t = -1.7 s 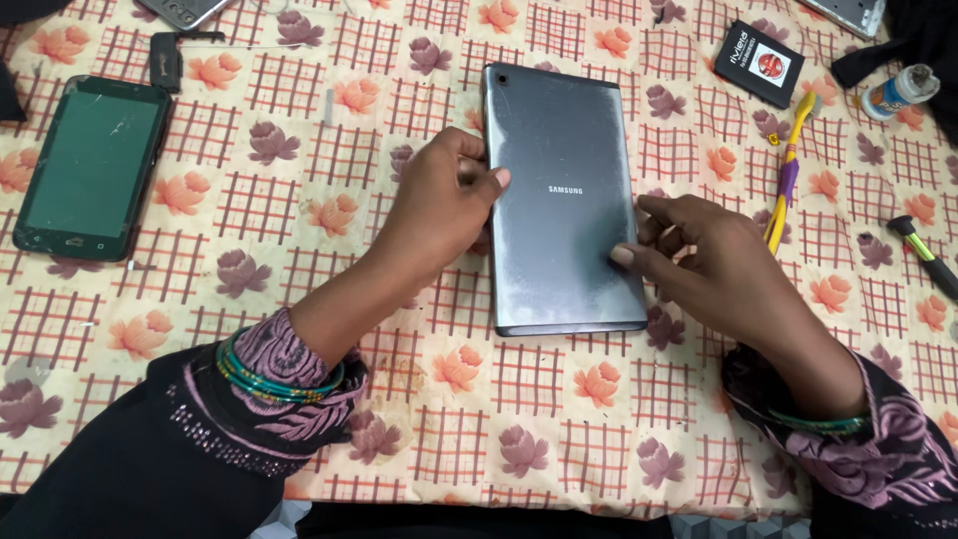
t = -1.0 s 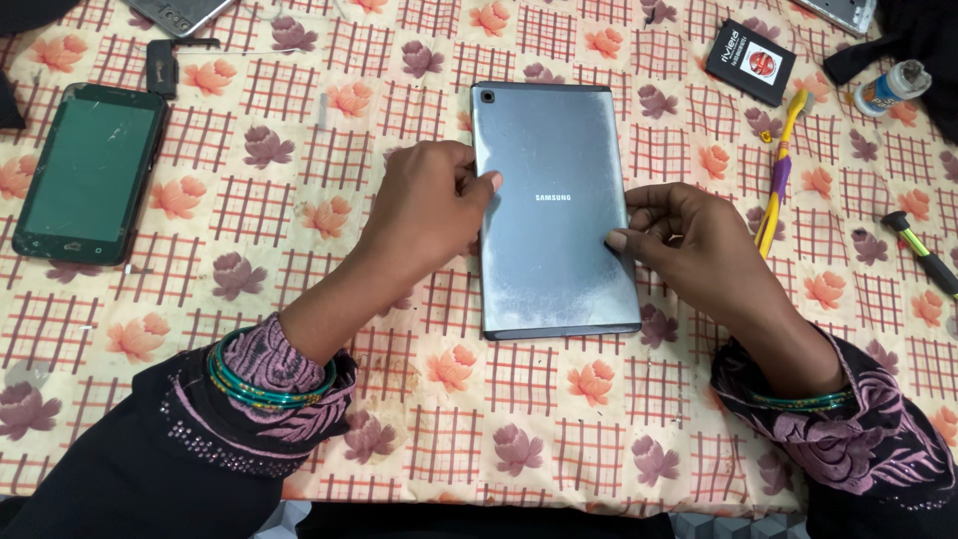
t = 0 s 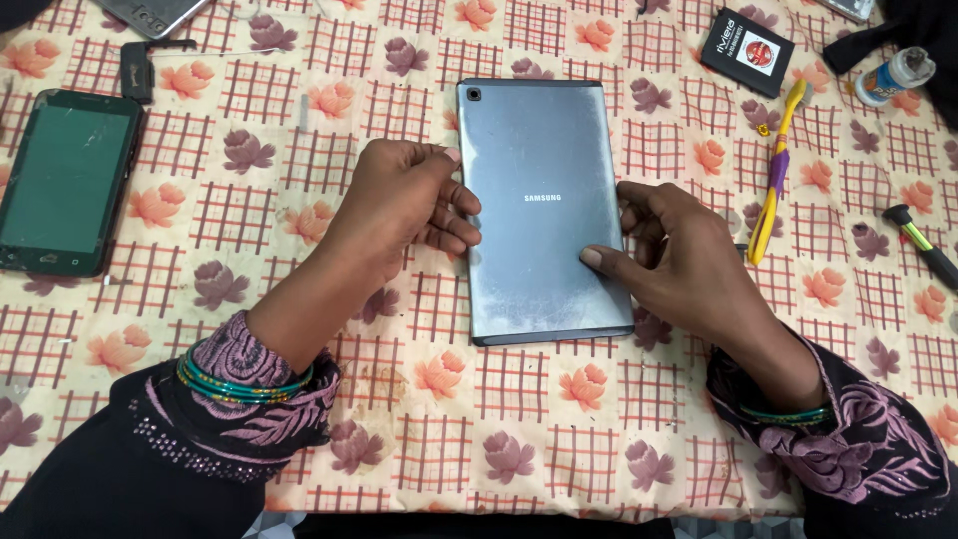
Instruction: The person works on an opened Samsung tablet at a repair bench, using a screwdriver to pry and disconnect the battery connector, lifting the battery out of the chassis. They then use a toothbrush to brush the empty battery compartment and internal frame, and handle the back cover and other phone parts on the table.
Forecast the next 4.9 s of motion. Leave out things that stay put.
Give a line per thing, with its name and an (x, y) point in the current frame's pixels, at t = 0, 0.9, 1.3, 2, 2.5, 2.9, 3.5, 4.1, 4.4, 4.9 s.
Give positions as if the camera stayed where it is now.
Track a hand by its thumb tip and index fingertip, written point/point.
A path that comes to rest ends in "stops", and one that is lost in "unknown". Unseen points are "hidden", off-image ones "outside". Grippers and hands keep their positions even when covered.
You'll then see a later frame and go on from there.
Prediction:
grey Samsung tablet back cover: (543, 207) (558, 197) (442, 48) (339, 47) (336, 47) (336, 47) (344, 50) (336, 47) (339, 50) (356, 79)
left hand: (453, 153)/(462, 183) (507, 170)/(490, 149) (355, 54)/(355, 32) (248, 19)/outside (242, 11)/outside (244, 19)/outside (249, 15)/outside (247, 16)/outside (243, 19)/(241, 0) (279, 45)/(280, 13)
right hand: (588, 259)/(616, 195) (622, 217)/(626, 185) (764, 127)/(736, 116) (598, 321)/(591, 236) (576, 379)/(563, 331) (549, 371)/(527, 304) (523, 368)/(500, 287) (546, 279)/(522, 208) (548, 273)/(502, 224) (548, 275)/(503, 225)

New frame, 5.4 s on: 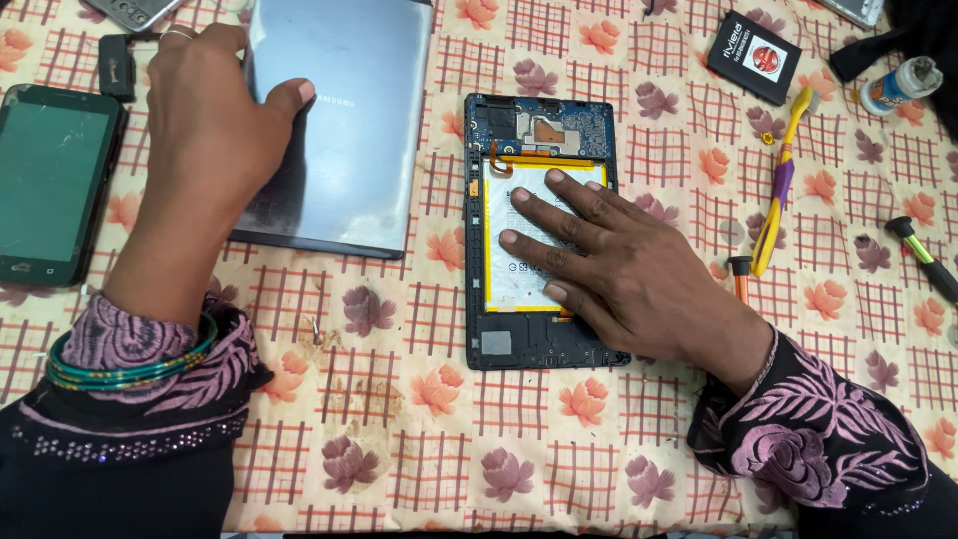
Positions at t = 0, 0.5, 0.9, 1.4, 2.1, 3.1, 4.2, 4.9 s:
left hand: (302, 87)/(241, 48) (440, 202)/(420, 105) (464, 321)/(476, 168) (465, 319)/(475, 179) (465, 320)/(478, 178) (478, 318)/(482, 177) (480, 320)/(482, 177) (477, 315)/(474, 173)
right hand: (549, 286)/(504, 236) (565, 284)/(536, 201) (624, 306)/(602, 154) (626, 315)/(604, 160) (619, 307)/(603, 159) (630, 319)/(588, 303) (622, 316)/(572, 306) (614, 300)/(564, 301)

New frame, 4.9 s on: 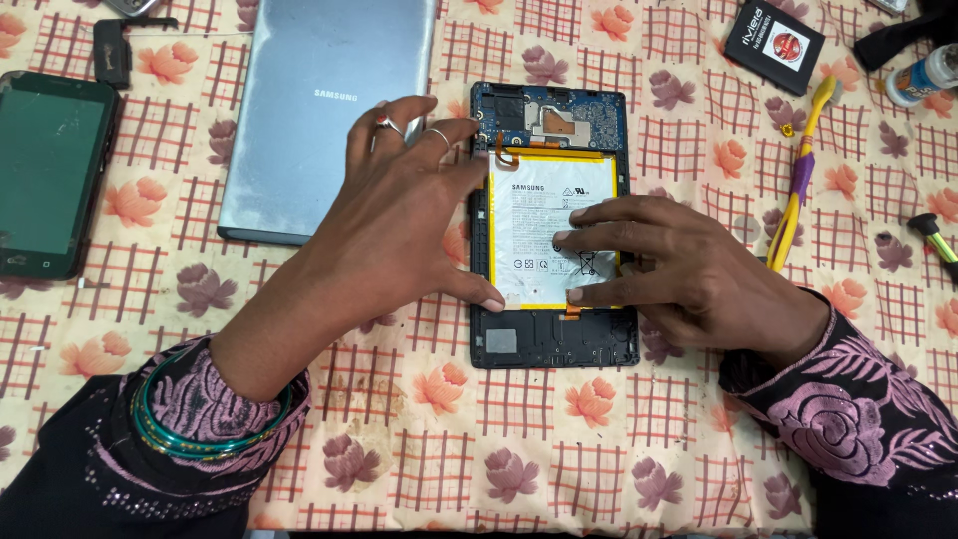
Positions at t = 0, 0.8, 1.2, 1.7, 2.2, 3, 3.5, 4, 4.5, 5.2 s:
left hand: (482, 313)/(481, 167) (502, 277)/(491, 181) (535, 284)/(518, 169) (544, 291)/(522, 172) stops
right hand: (623, 298)/(572, 300) (620, 303)/(570, 300) (625, 308)/(574, 299) (635, 203)/(573, 165) (609, 170)/(550, 139) (573, 185)/(537, 144) (644, 146)/(579, 115) (674, 128)/(598, 109) (679, 129)/(616, 102) (686, 128)/(628, 101)

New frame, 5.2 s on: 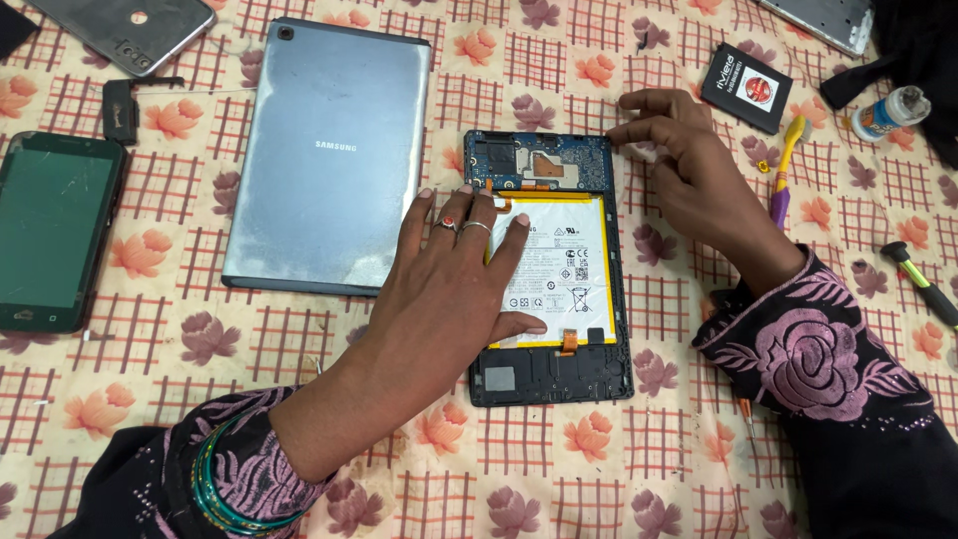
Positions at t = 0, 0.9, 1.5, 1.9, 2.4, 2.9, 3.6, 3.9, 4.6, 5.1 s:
left hand: (539, 328)/(514, 221) (522, 337)/(515, 222) (502, 340)/(509, 233) (497, 337)/(509, 229) (496, 339)/(509, 231) (496, 335)/(511, 226) (491, 328)/(512, 222) (495, 329)/(513, 222) (494, 331)/(511, 222) (463, 215)/(418, 103)
right hand: (667, 169)/(611, 144) (613, 302)/(591, 221) (612, 319)/(592, 223) (611, 319)/(590, 223) (603, 322)/(591, 217) (626, 363)/(595, 219) (622, 367)/(600, 210) (620, 367)/(597, 207) (639, 261)/(599, 225) (606, 329)/(548, 282)

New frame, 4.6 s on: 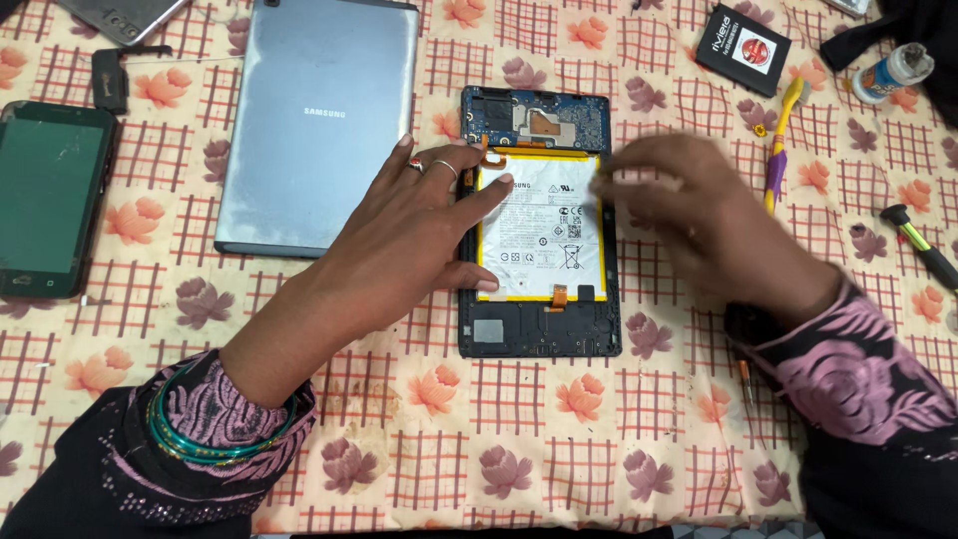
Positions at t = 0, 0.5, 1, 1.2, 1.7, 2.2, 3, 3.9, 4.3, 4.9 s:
grey Samsung tablet back cover: (322, 121) (322, 121) (323, 122) (318, 123) (297, 55) (330, 82) (277, 64) (321, 86) (547, 163) (572, 158)
orange and black screwdriver: (742, 367) (742, 367) (742, 367) (742, 367) (742, 367) (742, 367) (742, 367) (757, 246) hidden hidden
left hand: (488, 293)/(504, 183) (453, 175)/(404, 59) (405, 161)/(250, 37) (397, 166)/(252, 31) (38, 31)/outside outside (103, 56)/outside (306, 84)/(407, 53) (464, 171)/(477, 81) (457, 143)/(470, 83)
right hand: (633, 221)/(592, 184) (599, 289)/(540, 242) (600, 277)/(540, 244) (594, 276)/(540, 247) (601, 270)/(540, 250) (602, 265)/(541, 251) (785, 224)/(813, 221) (718, 154)/(735, 138) (735, 192)/(648, 134) (672, 174)/(650, 129)

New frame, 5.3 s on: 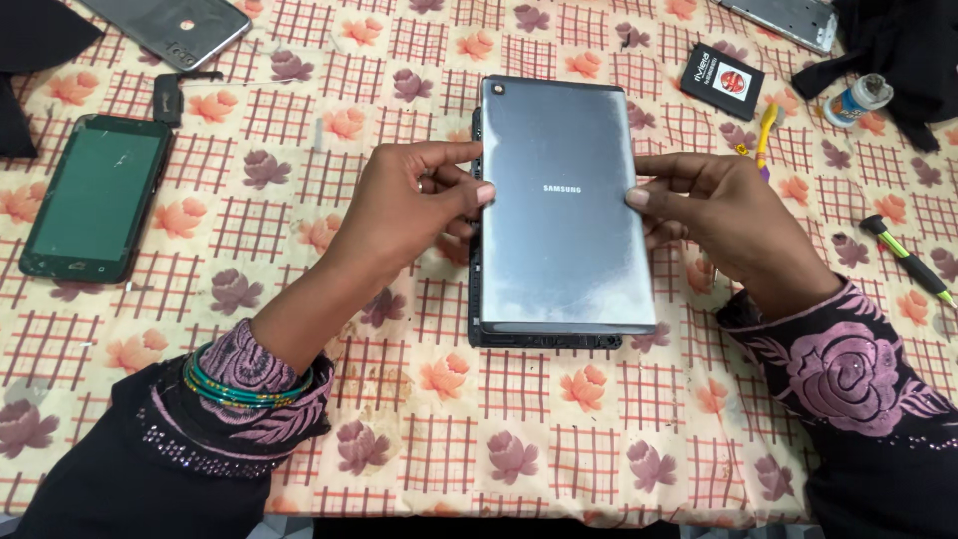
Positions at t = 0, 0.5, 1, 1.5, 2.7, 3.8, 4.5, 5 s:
grey Samsung tablet back cover: (563, 199) (554, 180) (390, 145) (390, 160) stops
yellow toothbrush with purple band: (762, 168) (762, 168) (762, 168) (762, 168) (824, 148) (618, 307) (714, 350) (705, 333)
left hand: (488, 192)/(481, 147) (463, 146)/(471, 129) (325, 108)/(331, 89) (355, 91)/(333, 80) (438, 179)/(485, 165) (477, 230)/(508, 246) stops
right hand: (637, 199)/(628, 182) (665, 177)/(646, 153) (852, 141)/(866, 142) (786, 130)/(803, 120) (807, 148)/(799, 119) (629, 344)/(600, 319) (717, 349)/(675, 342) (717, 330)/(684, 321)

